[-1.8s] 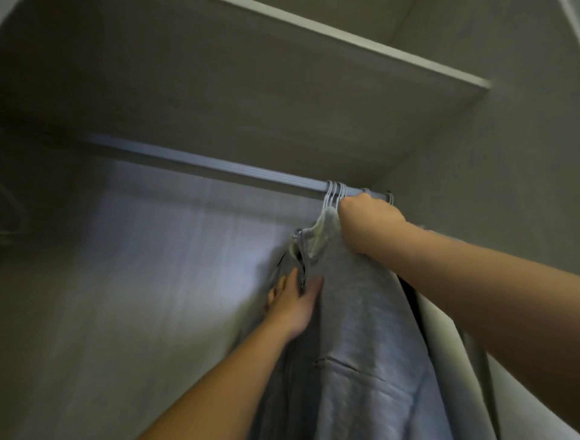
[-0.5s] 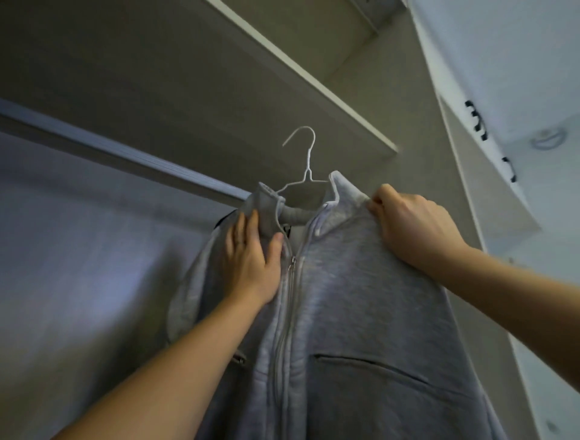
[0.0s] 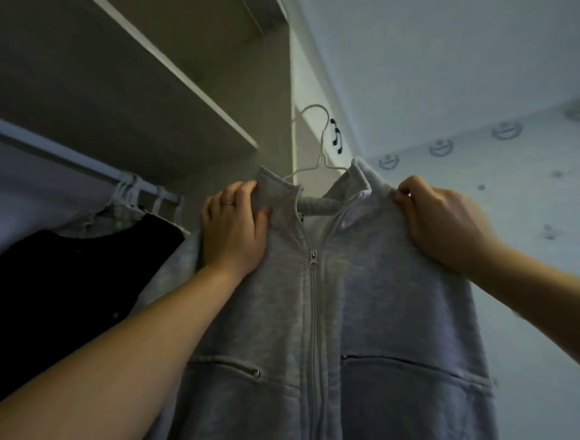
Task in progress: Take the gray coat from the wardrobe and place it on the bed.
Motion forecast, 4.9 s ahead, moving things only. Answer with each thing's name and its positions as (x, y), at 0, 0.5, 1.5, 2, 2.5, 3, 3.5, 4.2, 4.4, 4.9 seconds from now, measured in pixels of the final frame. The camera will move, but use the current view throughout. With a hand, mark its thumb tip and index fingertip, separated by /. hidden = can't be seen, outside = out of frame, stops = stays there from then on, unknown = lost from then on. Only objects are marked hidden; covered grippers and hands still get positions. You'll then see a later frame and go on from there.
gray zip-up coat on a hanger: (322, 331) outside outside hidden hidden hidden hidden hidden hidden hidden
left hand: (266, 207)/(254, 189) (531, 264)/(512, 250) outside outside outside unknown
right hand: (396, 195)/(406, 196) outside outside unknown

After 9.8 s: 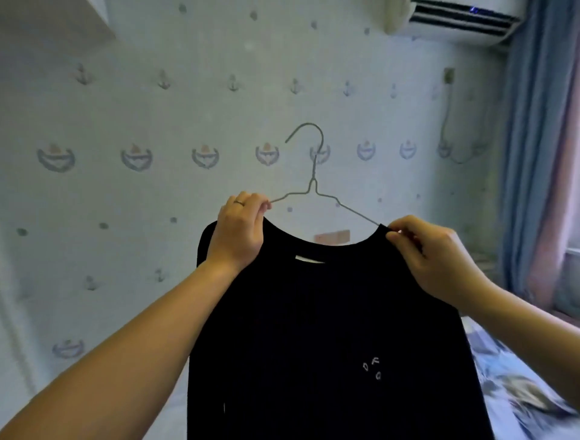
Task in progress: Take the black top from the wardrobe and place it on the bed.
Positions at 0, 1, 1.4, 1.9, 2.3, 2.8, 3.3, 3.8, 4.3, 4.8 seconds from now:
black long-sleeved top on a hanger: (322, 349) (379, 345) (432, 345) (441, 385) (432, 417) (443, 428) (440, 422) stops
left hand: (260, 205)/(263, 210) (376, 260)/(371, 263) (437, 267)/(432, 271) (456, 317)/(452, 319) (462, 348)/(458, 349) (464, 362)/(463, 352) (464, 349)/(462, 339) (424, 339)/(413, 325) (367, 367)/(353, 348) (325, 417)/(308, 390)
right hand: (390, 235)/(389, 235) (438, 307)/(437, 305) (503, 311)/(501, 309) (517, 357)/(515, 357) (510, 390)/(510, 389) (499, 394)/(516, 394) (493, 371)/(506, 367) (441, 348)/(446, 337) (381, 373)/(385, 352) (344, 426)/(349, 392)

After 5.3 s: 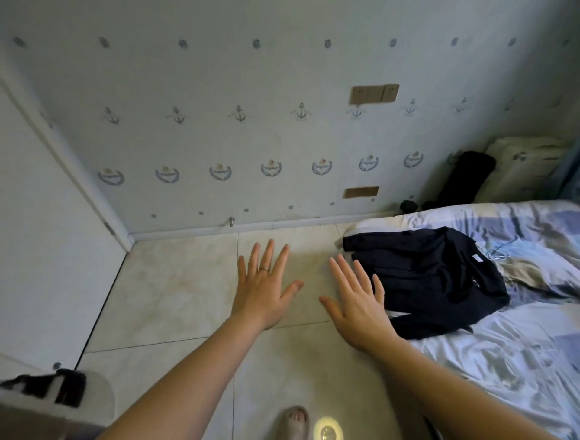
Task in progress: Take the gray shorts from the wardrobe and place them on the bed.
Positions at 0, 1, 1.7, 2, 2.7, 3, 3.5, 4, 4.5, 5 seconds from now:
gray drawstring shorts on a hanger: hidden hidden hidden hidden hidden hidden outside (381, 264) (434, 314) (491, 361)

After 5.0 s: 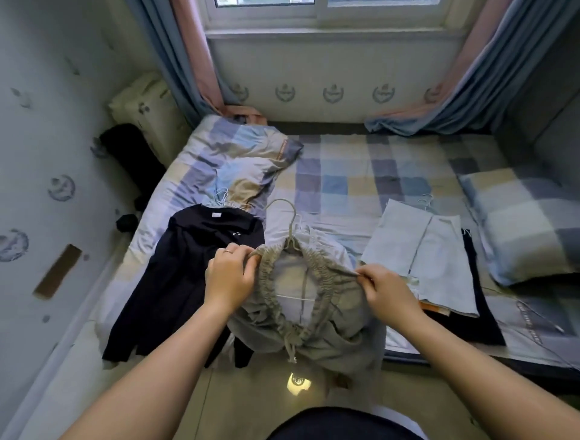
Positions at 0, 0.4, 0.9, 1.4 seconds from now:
gray drawstring shorts on a hanger: (308, 313) (312, 269) (304, 277) (304, 293)
left hand: (256, 255)/(252, 258) (280, 223)/(277, 226) (284, 227)/(281, 230) (291, 229)/(286, 225)
right hand: (358, 277)/(351, 276) (357, 230)/(352, 231) (336, 240)/(335, 240) (328, 233)/(329, 230)

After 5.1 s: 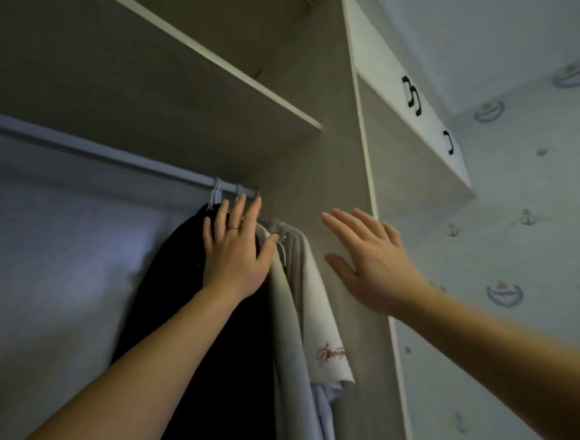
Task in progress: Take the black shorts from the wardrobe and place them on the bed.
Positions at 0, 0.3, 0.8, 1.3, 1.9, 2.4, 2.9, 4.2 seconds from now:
black drawstring shorts on a hanger: (204, 331) (204, 331) (203, 306) (198, 295) (290, 319) outside hidden hidden
left hand: (274, 233)/(256, 198) (210, 240)/(184, 220) (208, 257)/(179, 248) (207, 244)/(178, 230) (258, 225)/(253, 206) (524, 265)/(511, 266) outside unknown
right hand: (327, 252)/(323, 212) (249, 227)/(247, 203) (237, 221)/(238, 220) (234, 202)/(235, 204) (357, 221)/(357, 223) outside unknown

